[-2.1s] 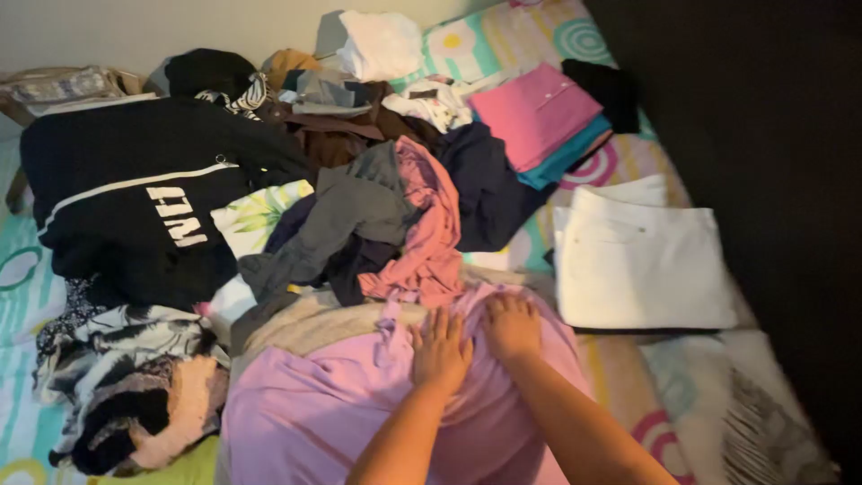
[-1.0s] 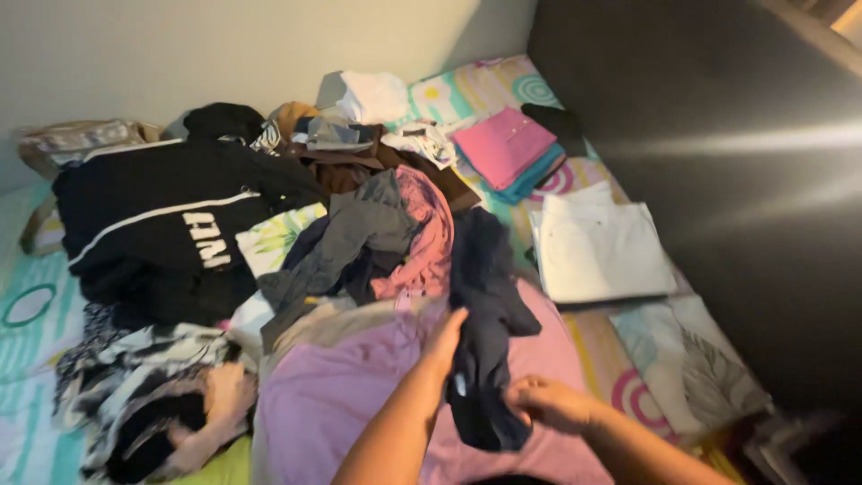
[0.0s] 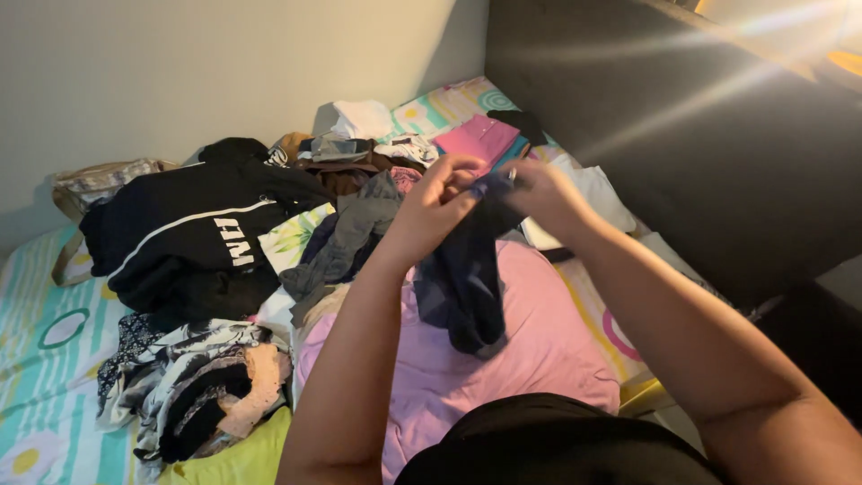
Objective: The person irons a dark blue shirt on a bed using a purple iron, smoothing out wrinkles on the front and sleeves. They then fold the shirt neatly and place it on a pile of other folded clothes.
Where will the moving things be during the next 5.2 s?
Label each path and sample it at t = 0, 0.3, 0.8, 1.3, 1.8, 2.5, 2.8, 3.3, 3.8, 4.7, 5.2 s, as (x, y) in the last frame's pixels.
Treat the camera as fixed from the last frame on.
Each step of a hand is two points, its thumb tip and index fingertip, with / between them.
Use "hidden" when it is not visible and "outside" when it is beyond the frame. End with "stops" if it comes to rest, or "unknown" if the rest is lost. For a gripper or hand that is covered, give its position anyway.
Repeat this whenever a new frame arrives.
dark blue shirt: (465, 269) (523, 214) (531, 202) (492, 180) (487, 226) (609, 311) (603, 353) (450, 306) (415, 314) (428, 332) (382, 295)
left hand: (480, 198)/(488, 175) (444, 258)/(451, 237) (387, 224)/(391, 203) (309, 152)/(310, 128) (306, 149)/(316, 132) (409, 264)/(434, 238) (358, 290)/(387, 259) (288, 215)/(275, 207) (420, 364)/(415, 338) (447, 396)/(433, 378) (360, 338)/(368, 318)
right hand: (507, 200)/(498, 185) (627, 109)/(618, 90) (670, 89)/(671, 55) (592, 150)/(590, 137) (689, 112)/(666, 121) outside/(848, 196) outside (549, 148)/(544, 146) (478, 324)/(480, 303) (508, 357)/(499, 356) (436, 316)/(445, 290)

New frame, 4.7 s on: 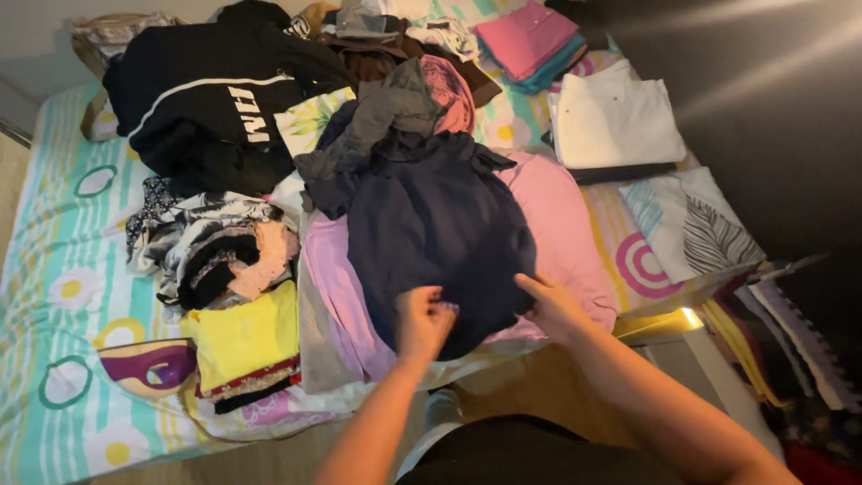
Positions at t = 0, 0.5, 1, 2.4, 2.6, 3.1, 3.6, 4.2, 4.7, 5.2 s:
dark blue shirt: (438, 242) (392, 197) (360, 125) (412, 210) (420, 200) stops
purple and white iron: (149, 368) (149, 368) (149, 368) (149, 368) (149, 368) (149, 368) (149, 368) (142, 352) (161, 295) (494, 282)
left hand: (449, 308)/(437, 289) (360, 239)/(370, 218) (255, 96)/(247, 67) (451, 288)/(460, 292) (455, 326)/(460, 329) (416, 280)/(413, 241) (257, 278)/(251, 242) (138, 343)/(126, 333) (159, 257)/(144, 241) (452, 270)/(454, 263)
right hand: (519, 279)/(509, 277) (449, 227)/(463, 201) (490, 118)/(493, 102) (513, 262)/(515, 272) (536, 260)/(553, 252) (425, 289)/(429, 246) (255, 287)/(257, 245) (170, 363)/(151, 324) (158, 327)/(175, 304) (488, 287)/(491, 290)

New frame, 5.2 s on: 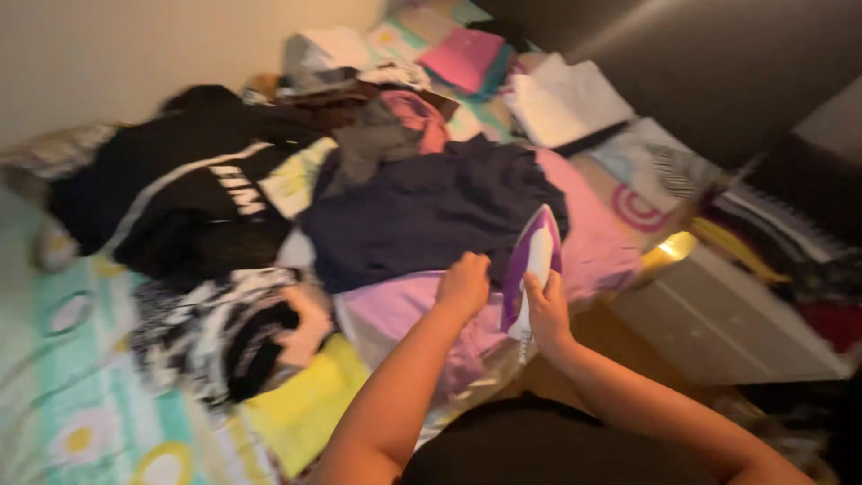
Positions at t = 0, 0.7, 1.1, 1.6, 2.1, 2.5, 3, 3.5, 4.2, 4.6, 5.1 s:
purple and white iron: (532, 269) (537, 263) (522, 256) (512, 283) (507, 287) (521, 298) (485, 273) (530, 283) (529, 264) (519, 264) (516, 257)
left hand: (486, 274)/(484, 267) (505, 290)/(503, 265) (472, 308)/(466, 262) (468, 305)/(472, 302) (459, 308)/(459, 308) (461, 303)/(467, 289) (462, 315)/(469, 279) (466, 317)/(483, 281) (473, 320)/(485, 313) (474, 318)/(484, 288) (470, 317)/(485, 286)
right hand: (530, 275)/(530, 278) (533, 267)/(535, 269) (519, 253)/(538, 254) (513, 287)/(524, 275) (494, 309)/(504, 287) (525, 327)/(523, 308) (487, 278)/(496, 271) (536, 302)/(529, 271) (531, 282)/(530, 255) (521, 284)/(516, 257) (522, 278)/(508, 255)

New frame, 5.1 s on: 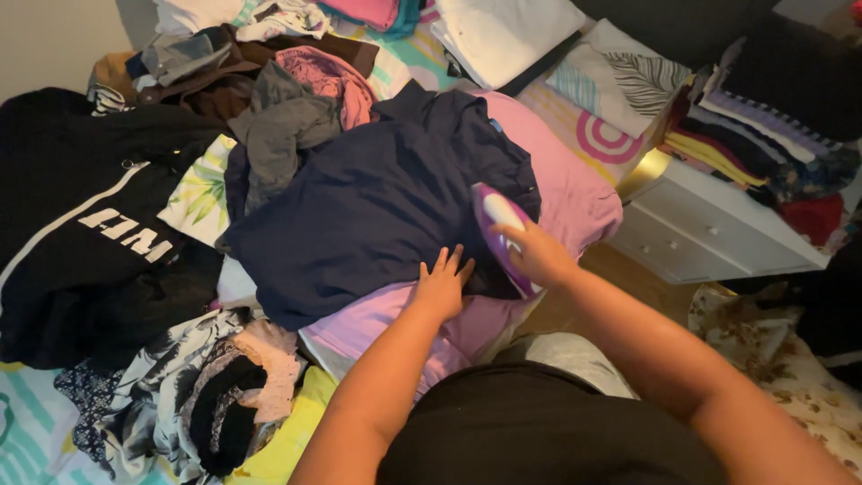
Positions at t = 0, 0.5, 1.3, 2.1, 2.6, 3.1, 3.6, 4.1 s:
purple and white iron: (504, 234) (488, 255) (480, 249) (475, 243) (477, 220) (474, 234) (479, 242) (481, 246)
left hand: (464, 299)/(471, 261) (467, 307)/(470, 263) (455, 280)/(451, 239) (451, 285)/(443, 247) stops
right hand: (513, 250)/(491, 229) (499, 270)/(473, 259) (485, 262)/(465, 241) (488, 261)/(461, 244) (466, 227)/(462, 203) (469, 245)/(467, 221) (480, 264)/(464, 246) (484, 269)/(465, 250)

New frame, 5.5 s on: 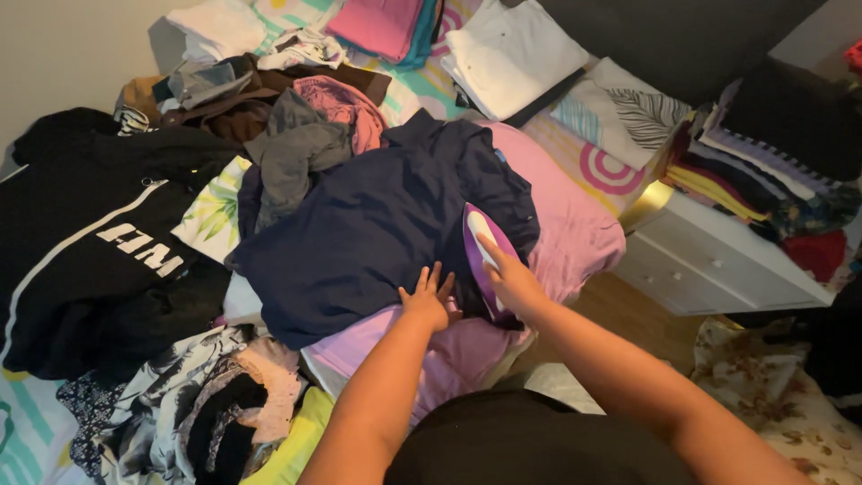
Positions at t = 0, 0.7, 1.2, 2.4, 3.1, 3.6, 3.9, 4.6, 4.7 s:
purple and white iron: (489, 255) (503, 258) (507, 258) (522, 256) (492, 274) (493, 250) (475, 268) (506, 266) (522, 264)
left hand: (460, 316)/(451, 274) (455, 315)/(451, 275) (454, 319)/(451, 274) (456, 321)/(449, 274) (453, 323)/(449, 277) (450, 326)/(447, 277) (456, 323)/(445, 277) (477, 294)/(462, 276) (509, 282)/(490, 274)
right hand: (487, 268)/(480, 233) (502, 278)/(500, 243) (505, 271)/(511, 238) (521, 262)/(536, 224) (501, 288)/(494, 246) (494, 259)/(496, 219) (485, 284)/(476, 243) (513, 274)/(517, 248) (531, 272)/(531, 246)

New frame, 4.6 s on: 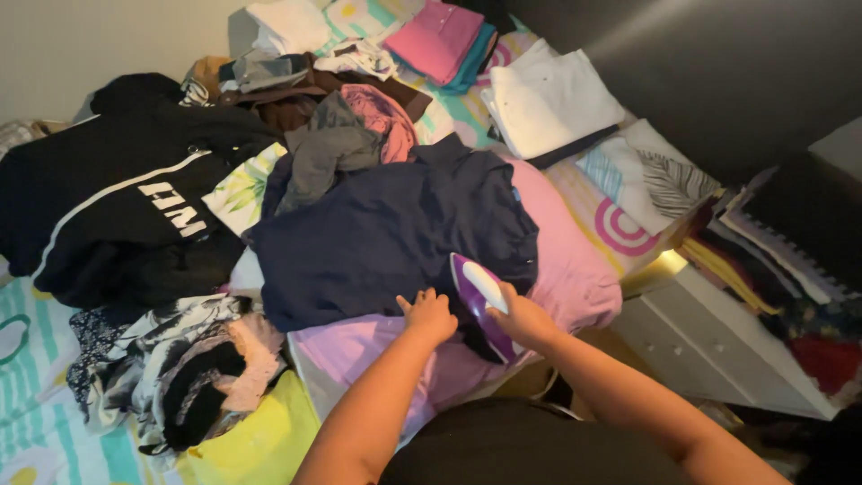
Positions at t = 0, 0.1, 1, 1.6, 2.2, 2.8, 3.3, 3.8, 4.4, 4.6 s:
dark blue shirt: (397, 242) (397, 242) (397, 242) (397, 242) (397, 242) (400, 240) (463, 215) (525, 172) (455, 201) (448, 187)
purple and white iron: (482, 302) (503, 303) (688, 215) (647, 243) stops
left hand: (452, 321)/(443, 300) (485, 318)/(470, 305) (662, 281)/(640, 240) (612, 302)/(599, 285) (585, 292)/(574, 262) (482, 273)/(462, 237) (382, 204)/(366, 183) (439, 260)/(433, 241) (438, 135)/(437, 122) (451, 132)/(451, 123)
right hand: (490, 311)/(501, 287) (508, 313)/(515, 288) (653, 264)/(654, 241) (611, 276)/(608, 251) (595, 292)/(604, 264) (504, 229)/(495, 226) (494, 159)/(494, 152) (622, 103)/(632, 80) (462, 281)/(481, 238) (474, 263)/(464, 247)

